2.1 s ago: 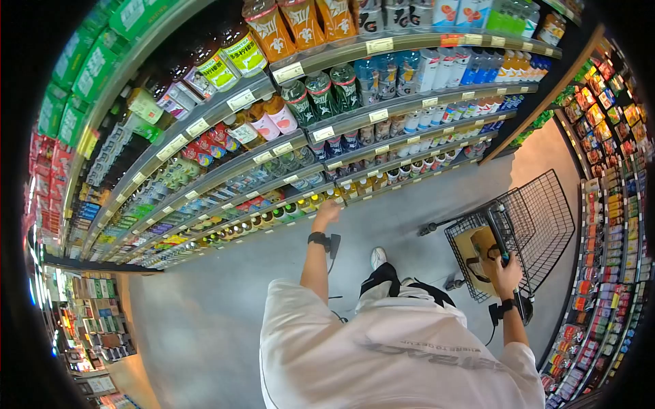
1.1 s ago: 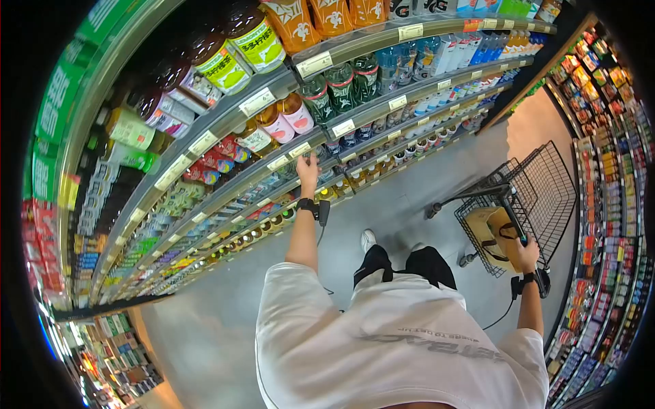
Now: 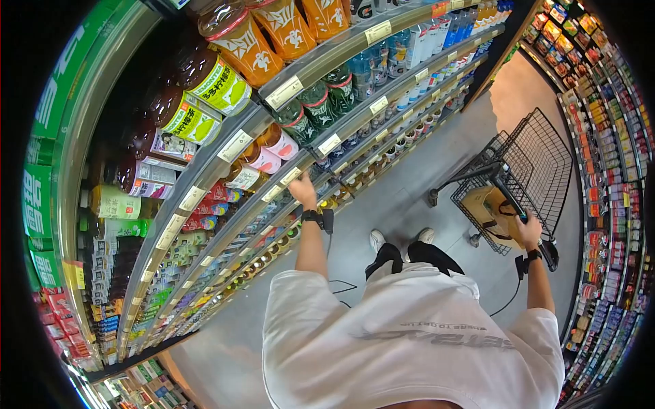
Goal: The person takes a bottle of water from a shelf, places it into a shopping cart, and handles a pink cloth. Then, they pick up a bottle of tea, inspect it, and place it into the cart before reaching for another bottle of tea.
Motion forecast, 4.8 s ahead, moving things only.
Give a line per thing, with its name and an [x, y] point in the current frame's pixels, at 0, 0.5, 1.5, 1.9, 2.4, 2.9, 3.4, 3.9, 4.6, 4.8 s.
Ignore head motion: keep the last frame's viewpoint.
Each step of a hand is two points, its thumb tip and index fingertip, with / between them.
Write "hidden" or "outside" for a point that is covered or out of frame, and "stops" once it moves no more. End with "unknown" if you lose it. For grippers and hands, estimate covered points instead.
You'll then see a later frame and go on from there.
clear bottle with yellow cap: [305, 176] [308, 177] [314, 180] [340, 197] [426, 181] [456, 185] [458, 191] [450, 180] [555, 176] [569, 163]
left hand: [304, 167]/[295, 170] [300, 169]/[293, 166] [302, 169]/[299, 175] [335, 182]/[333, 190] [428, 164]/[424, 167] [440, 116]/[475, 134] [445, 123]/[456, 153] [463, 176]/[452, 176] [512, 192]/[500, 178] [477, 176]/[472, 173]
right hand: [518, 216]/[525, 210] [518, 217]/[526, 210] [518, 217]/[526, 211] [518, 214]/[526, 209] [437, 229]/[437, 189] [454, 231]/[446, 191] [495, 208]/[443, 213] [473, 202]/[471, 184] [575, 164]/[575, 165] [584, 160]/[585, 161]

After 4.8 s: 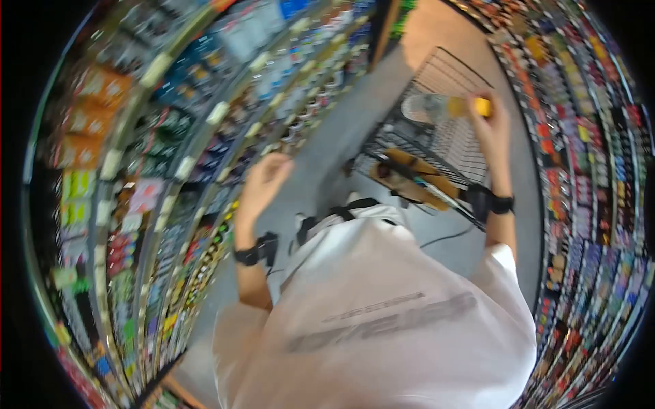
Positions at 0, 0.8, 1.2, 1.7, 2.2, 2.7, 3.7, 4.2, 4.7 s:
clear bottle with yellow cap: [443, 107] [420, 136] stops
clear bottle with lime-green cap: hidden hidden hidden hidden hidden [187, 202] [240, 157] [249, 147] [243, 156]
left hand: [290, 166]/[290, 162] [229, 212]/[235, 209] [197, 217]/[200, 214] [182, 203]/[176, 205] [179, 197]/[176, 198] [174, 203]/[174, 206] [174, 129]/[201, 126] [214, 134]/[201, 85] [181, 127]/[192, 137]
right hand: [469, 97]/[473, 98] [425, 136]/[424, 130] [427, 133]/[424, 129] [451, 136]/[449, 130] [400, 173]/[400, 171] [373, 170]/[369, 164] [253, 201]/[244, 179] [268, 201]/[251, 181] [259, 214]/[263, 151]

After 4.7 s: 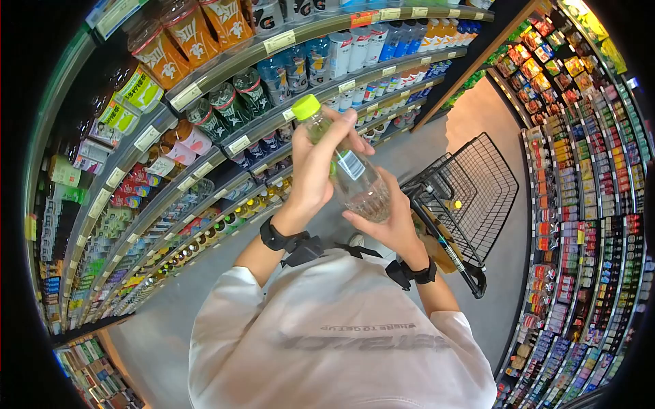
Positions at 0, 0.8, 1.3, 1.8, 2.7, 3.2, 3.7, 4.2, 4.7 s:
clear bottle with lime-green cap: [345, 164] [364, 181] [374, 176] [458, 214] [463, 220] stops
left hand: [349, 115]/[346, 127] [390, 155]/[384, 161] [404, 178]/[397, 173] [451, 229]/[459, 197] [290, 173]/[288, 170] [256, 193]/[257, 194] [205, 190]/[200, 192] [197, 181]/[197, 180] [221, 188]/[213, 183]
right hand: [346, 217]/[372, 168] [368, 240]/[354, 195] [416, 214]/[430, 172] [477, 199]/[477, 202] [471, 221]/[472, 215] [469, 220]/[471, 217] [485, 220]/[486, 215] [449, 228]/[448, 222] [426, 218]/[425, 213]

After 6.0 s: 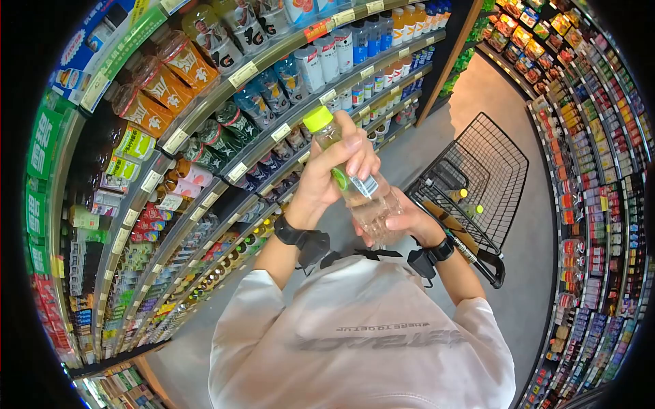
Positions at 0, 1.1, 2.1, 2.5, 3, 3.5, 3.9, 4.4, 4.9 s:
clear bottle with lime-green cap: [355, 179] [298, 179] [286, 198] [347, 216] [506, 182] [485, 214] [483, 221] stops
left hand: [353, 136]/[344, 145] [300, 159]/[305, 159] [290, 219]/[284, 191] [345, 241]/[344, 208] [377, 207]/[375, 194] [366, 219]/[361, 211] [349, 243]/[343, 233] [343, 285]/[343, 273] [311, 316]/[308, 306]
right hand: [389, 224]/[357, 207] [317, 216]/[314, 193] [310, 205]/[312, 181] [339, 208]/[349, 204] [511, 183]/[518, 183] [489, 215]/[491, 209] [482, 220]/[485, 216] [455, 252]/[456, 246] [421, 242]/[425, 236]

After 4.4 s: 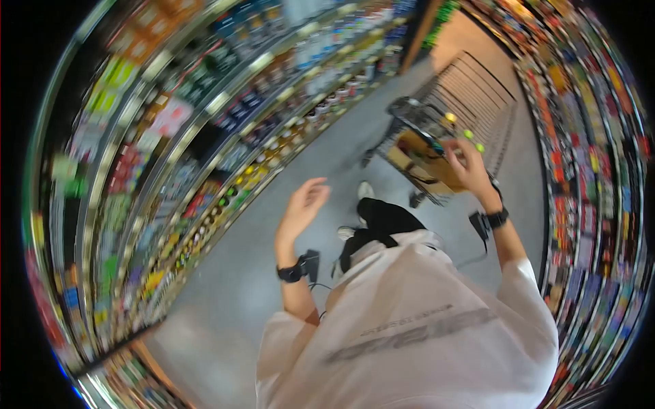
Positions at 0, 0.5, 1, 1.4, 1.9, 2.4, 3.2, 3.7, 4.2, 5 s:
pink and gray cloth: hidden hidden hidden hidden [395, 159] [395, 212] [335, 232] [344, 216] [344, 206] [331, 152]
left hand: [328, 192]/[327, 182] [293, 236]/[290, 227] [319, 275]/[318, 274] [320, 269]/[319, 269] [317, 217]/[314, 208] [396, 232]/[381, 189] [330, 228]/[325, 218] [356, 230]/[353, 215] [344, 189]/[343, 192] [327, 154]/[322, 149]
right hand: [449, 152]/[448, 148] [410, 169]/[414, 166] [397, 154]/[400, 152] [395, 151]/[399, 147] [405, 170]/[399, 154] [404, 188]/[415, 194] [357, 249]/[350, 238] [356, 217]/[349, 205] [358, 221]/[338, 201] [327, 132]/[321, 126]

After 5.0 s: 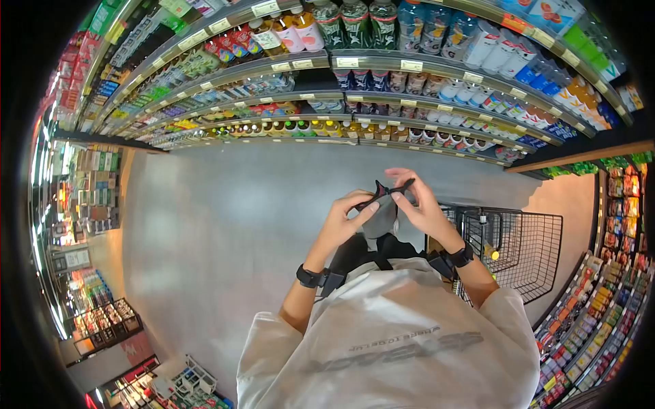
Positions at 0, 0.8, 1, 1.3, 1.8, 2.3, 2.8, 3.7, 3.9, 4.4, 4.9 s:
pink and gray cloth: [380, 211] [279, 211] [261, 212] [253, 198] [293, 120] [295, 101] [296, 86] [301, 80] [302, 81] [294, 87] [297, 105]
left hand: [376, 209]/[377, 200] [279, 184]/[296, 193] [265, 205]/[272, 196] [243, 204]/[251, 196] [212, 186]/[220, 184] [225, 198]/[234, 199] [230, 207]/[240, 208] [221, 220]/[230, 221] [221, 219]/[231, 220] [224, 216]/[233, 217] [220, 207]/[230, 208]
right hand: [393, 195]/[393, 185] [283, 230]/[281, 222] [256, 209]/[262, 206] [245, 197]/[257, 192] [287, 121]/[300, 114] [315, 85]/[321, 79] [296, 88]/[296, 82] [301, 80]/[305, 77] [302, 84]/[304, 77] [293, 90]/[297, 86] [294, 101]/[301, 99]

